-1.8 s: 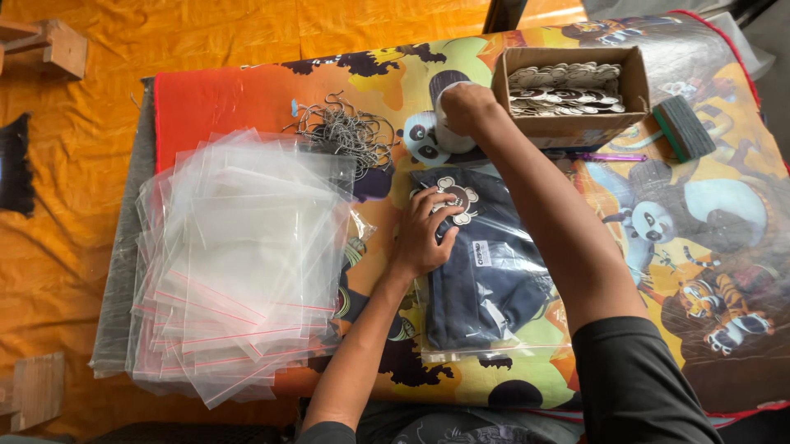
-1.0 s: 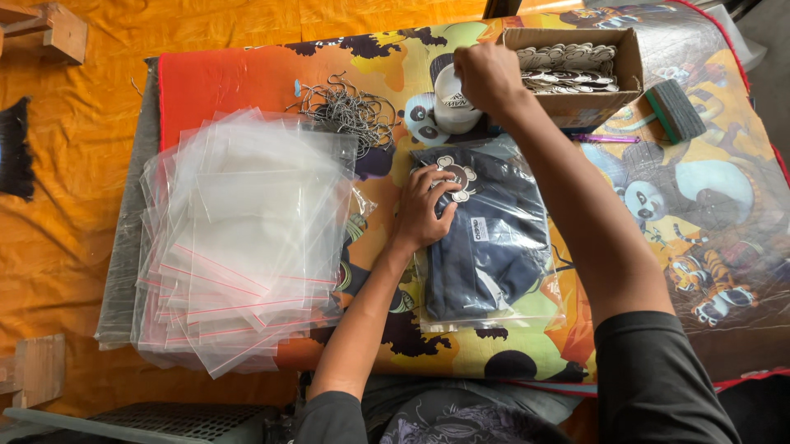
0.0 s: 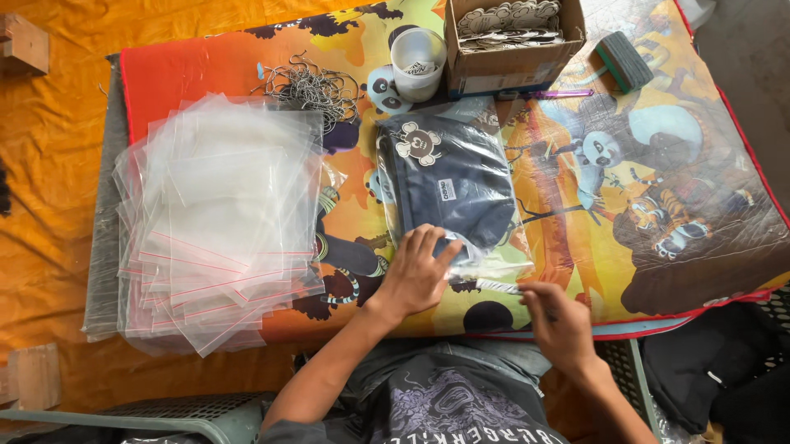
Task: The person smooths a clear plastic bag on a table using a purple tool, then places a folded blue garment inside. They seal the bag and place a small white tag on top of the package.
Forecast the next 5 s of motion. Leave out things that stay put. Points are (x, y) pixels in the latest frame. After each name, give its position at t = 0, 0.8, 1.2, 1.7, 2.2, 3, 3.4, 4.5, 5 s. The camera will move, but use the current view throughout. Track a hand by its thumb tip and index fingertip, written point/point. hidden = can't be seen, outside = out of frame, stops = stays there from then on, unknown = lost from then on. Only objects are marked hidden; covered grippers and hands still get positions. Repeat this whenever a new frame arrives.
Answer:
small white label with black lettering: (497, 286) (432, 201) stops
left hand: (444, 267)/(458, 243) (444, 282)/(445, 244) (436, 276)/(437, 244) (439, 275)/(430, 239) (441, 274)/(437, 239) (449, 273)/(452, 235) stops
right hand: (524, 295)/(518, 288) (430, 273)/(428, 228) (524, 282)/(525, 279) (535, 259)/(537, 263) (529, 262)/(531, 264) (530, 259)/(533, 262) (522, 260)/(524, 263) (512, 260)/(518, 266) (505, 261)/(511, 265)

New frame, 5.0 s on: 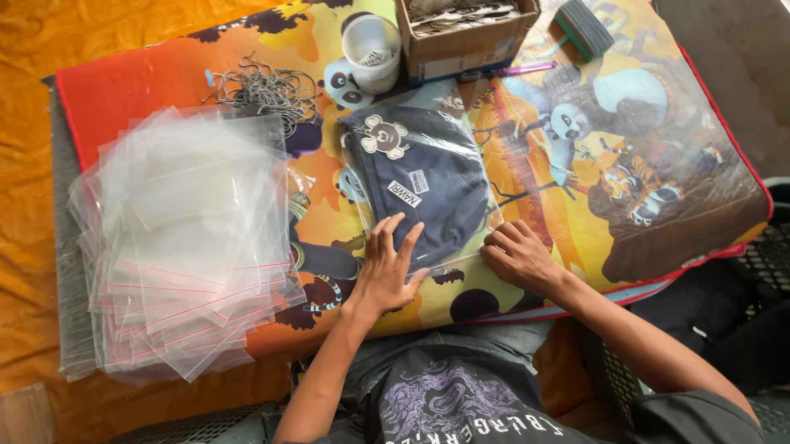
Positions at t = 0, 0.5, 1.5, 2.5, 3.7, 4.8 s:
left hand: (426, 269)/(421, 225) (422, 270)/(415, 226) (421, 272)/(412, 227) (418, 274)/(408, 227) (413, 271)/(397, 225) (408, 273)/(393, 229)
right hand: (482, 250)/(488, 253) (476, 254)/(482, 256) (468, 256)/(471, 257) (456, 260)/(461, 259) (442, 265)/(447, 264) (427, 268)/(431, 265)

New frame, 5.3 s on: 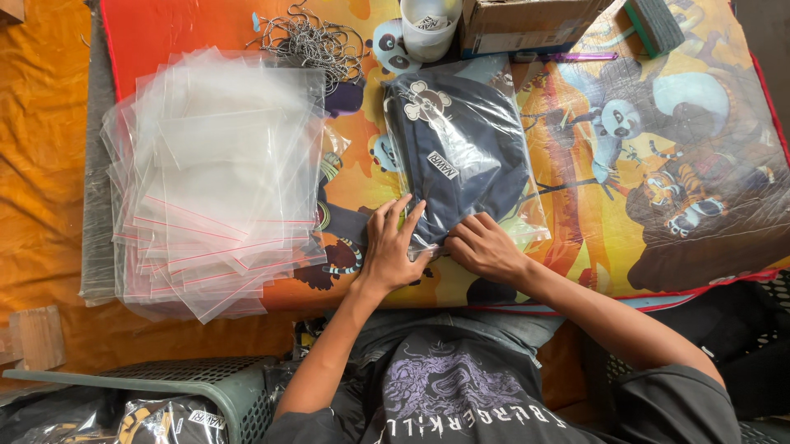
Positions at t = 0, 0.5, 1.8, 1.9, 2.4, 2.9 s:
left hand: (431, 251)/(424, 203) (428, 253)/(427, 204) (427, 264)/(429, 207) (427, 263)/(428, 207) (427, 267)/(427, 206) (497, 246)/(497, 199)
right hand: (448, 244)/(453, 243) (442, 245)/(449, 246) (437, 247)/(444, 249) (435, 248)/(442, 248) (425, 252)/(434, 249) (472, 121)/(485, 104)

